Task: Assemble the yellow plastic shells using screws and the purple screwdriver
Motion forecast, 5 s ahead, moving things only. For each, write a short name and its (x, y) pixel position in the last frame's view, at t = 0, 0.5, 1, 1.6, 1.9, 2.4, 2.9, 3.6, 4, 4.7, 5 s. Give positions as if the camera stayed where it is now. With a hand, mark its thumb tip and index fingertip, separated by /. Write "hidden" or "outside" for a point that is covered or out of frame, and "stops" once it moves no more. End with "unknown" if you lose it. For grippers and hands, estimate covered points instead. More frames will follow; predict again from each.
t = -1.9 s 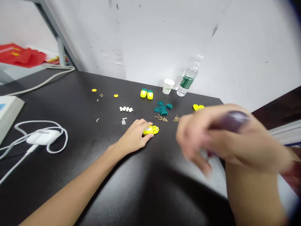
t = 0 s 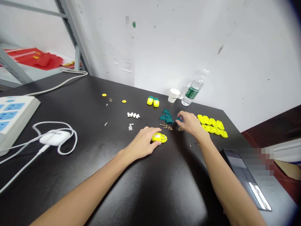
purple screwdriver: hidden (169, 134) (168, 135) (170, 134) (170, 134) (171, 134) (181, 122) (199, 115) stops
teal plastic cap: (179, 119) (164, 136) (163, 137) (162, 139) (163, 140) (162, 141) (163, 140) (159, 132) (159, 133) (159, 134) hidden
left hand: (160, 142)/(162, 132) (158, 142)/(161, 130) (158, 142)/(162, 133) (159, 142)/(162, 137) (160, 144)/(163, 138) (162, 146)/(163, 141) (162, 144)/(163, 140) (159, 133)/(157, 138) (160, 135)/(158, 139) (160, 135)/(160, 137) (160, 133)/(161, 136)
right hand: (178, 121)/(178, 118) (163, 140)/(160, 134) (162, 141)/(162, 136) (164, 142)/(165, 139) (164, 142)/(166, 139) (163, 142)/(167, 140) (170, 121)/(173, 127) (191, 111)/(195, 117) stops

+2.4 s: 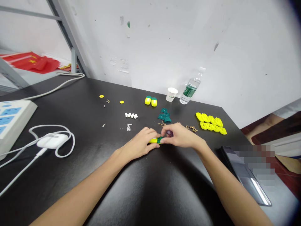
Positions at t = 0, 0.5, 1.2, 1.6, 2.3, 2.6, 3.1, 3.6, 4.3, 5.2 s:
purple screwdriver: (169, 133) (178, 120) (196, 113) (197, 114) (194, 115) (196, 114) (189, 119) (176, 127) (174, 127) (174, 128)
teal plastic cap: (159, 140) (161, 139) (156, 132) (156, 133) (156, 133) hidden hidden hidden hidden hidden
small screw: hidden hidden hidden hidden hidden hidden (172, 130) (161, 139) (159, 139) (158, 139)
left hand: (160, 146)/(162, 140) (160, 143)/(161, 139) (157, 132)/(155, 137) (157, 134)/(156, 138) (158, 134)/(158, 136) (157, 133)/(159, 135) (159, 132)/(160, 138) (160, 133)/(159, 142) (160, 132)/(162, 138) (157, 142)/(161, 139)
right hand: (161, 141)/(165, 139) (167, 120)/(170, 126) (188, 109)/(193, 114) (190, 111)/(194, 115) (189, 111)/(192, 115) (189, 109)/(193, 114) (184, 112)/(187, 117) (169, 121)/(174, 126) (167, 122)/(172, 128) (166, 124)/(171, 129)

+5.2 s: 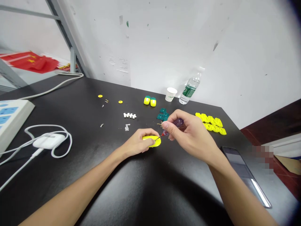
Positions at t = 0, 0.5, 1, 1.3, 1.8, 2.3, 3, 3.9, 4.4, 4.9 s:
purple screwdriver: (171, 128) (165, 133) (163, 134) (163, 134) (165, 133) (163, 135) (166, 134) (164, 135) stops
right hand: (163, 124)/(169, 129) (160, 136)/(158, 135) (159, 137)/(165, 141) (167, 138)/(158, 138) (164, 138)/(155, 134) (167, 138)/(161, 140) (169, 138)/(162, 138) (161, 137)/(165, 139) (170, 136)/(165, 140) (161, 136)/(166, 141)

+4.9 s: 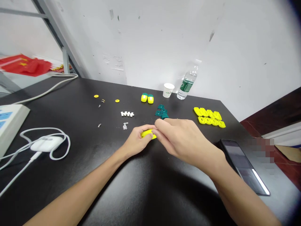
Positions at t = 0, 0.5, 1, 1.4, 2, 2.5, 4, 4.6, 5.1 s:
purple screwdriver: (161, 132) (162, 132) (162, 132) (162, 131) (161, 132) (160, 131) (197, 111) (190, 115) (191, 116)
left hand: (153, 136)/(156, 137) (153, 136)/(159, 131) (155, 136)/(159, 132) (155, 136)/(158, 132) (153, 137)/(159, 134) (152, 136)/(158, 133) (152, 133)/(157, 125) (155, 131)/(156, 126) (154, 132)/(155, 127)
right hand: (158, 132)/(163, 137) (172, 133)/(170, 140) (166, 134)/(169, 140) (165, 134)/(169, 139) (175, 131)/(171, 138) (166, 132)/(168, 139) (193, 111)/(194, 112) (190, 114)/(189, 115) (191, 114)/(190, 115)

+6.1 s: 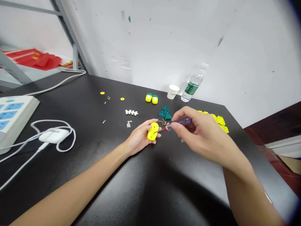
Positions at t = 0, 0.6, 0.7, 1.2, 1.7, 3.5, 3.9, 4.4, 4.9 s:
purple screwdriver: (178, 124) (173, 126) (173, 126) (170, 129) (165, 133) (155, 135) stops
left hand: (155, 126)/(158, 120) (156, 130)/(158, 121) (156, 130)/(158, 121) (157, 131)/(159, 121) (157, 133)/(159, 120) unknown
right hand: (174, 125)/(174, 126) (168, 129)/(168, 131) (168, 129)/(167, 131) (166, 131)/(166, 134) (157, 134)/(165, 137) (162, 138)/(155, 140) (162, 138)/(156, 140) (160, 137)/(155, 139) (157, 137)/(156, 140)

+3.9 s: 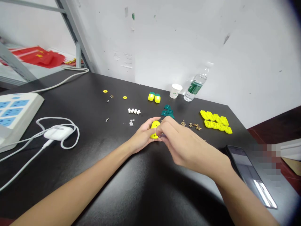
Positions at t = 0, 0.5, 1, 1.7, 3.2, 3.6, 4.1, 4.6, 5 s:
right hand: (166, 137)/(160, 139) (164, 136)/(159, 139) (161, 136)/(160, 139) (164, 139)/(158, 139) (180, 142)/(165, 145) (174, 138)/(166, 143) (166, 137)/(164, 141) (171, 140)/(167, 143) (169, 140)/(163, 143)

